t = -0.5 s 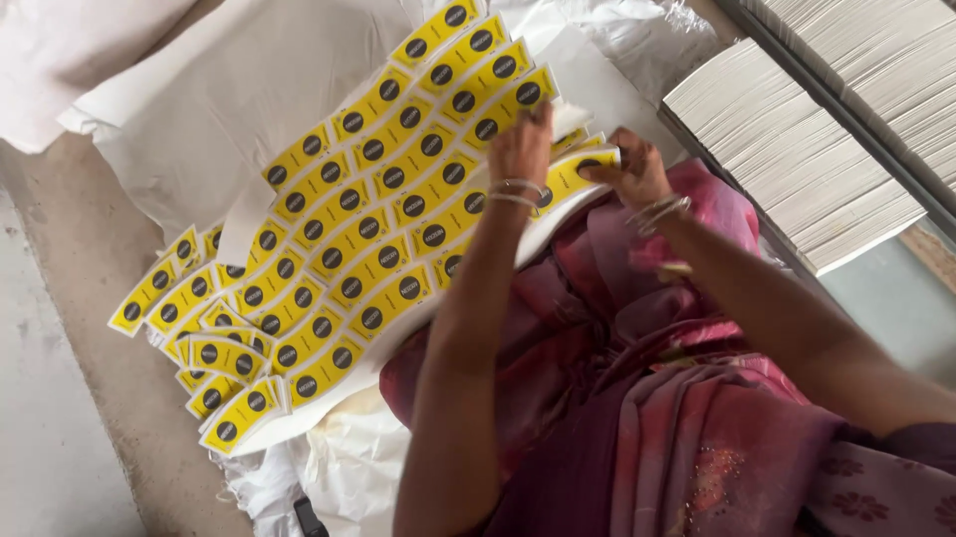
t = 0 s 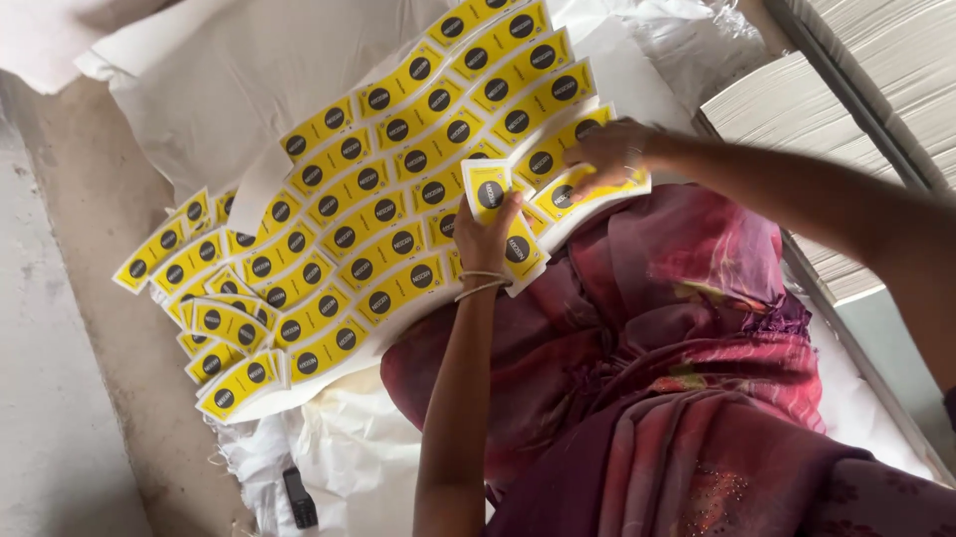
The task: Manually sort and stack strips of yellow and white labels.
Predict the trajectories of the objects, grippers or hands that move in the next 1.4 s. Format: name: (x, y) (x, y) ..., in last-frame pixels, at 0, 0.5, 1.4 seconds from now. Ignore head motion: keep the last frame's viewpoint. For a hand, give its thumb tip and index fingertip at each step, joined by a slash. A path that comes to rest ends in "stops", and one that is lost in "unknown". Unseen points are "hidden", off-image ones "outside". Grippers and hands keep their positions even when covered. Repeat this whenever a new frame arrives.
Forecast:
yellow and white label stack: (503, 222) (511, 233) (514, 412)
yellow and white label stack: (592, 186) (620, 263) (525, 360)
left hand: (521, 198)/(506, 188) (523, 206)/(507, 195) (453, 299)/(536, 297)
right hand: (576, 208)/(573, 175) (613, 253)/(605, 251) (554, 382)/(497, 329)

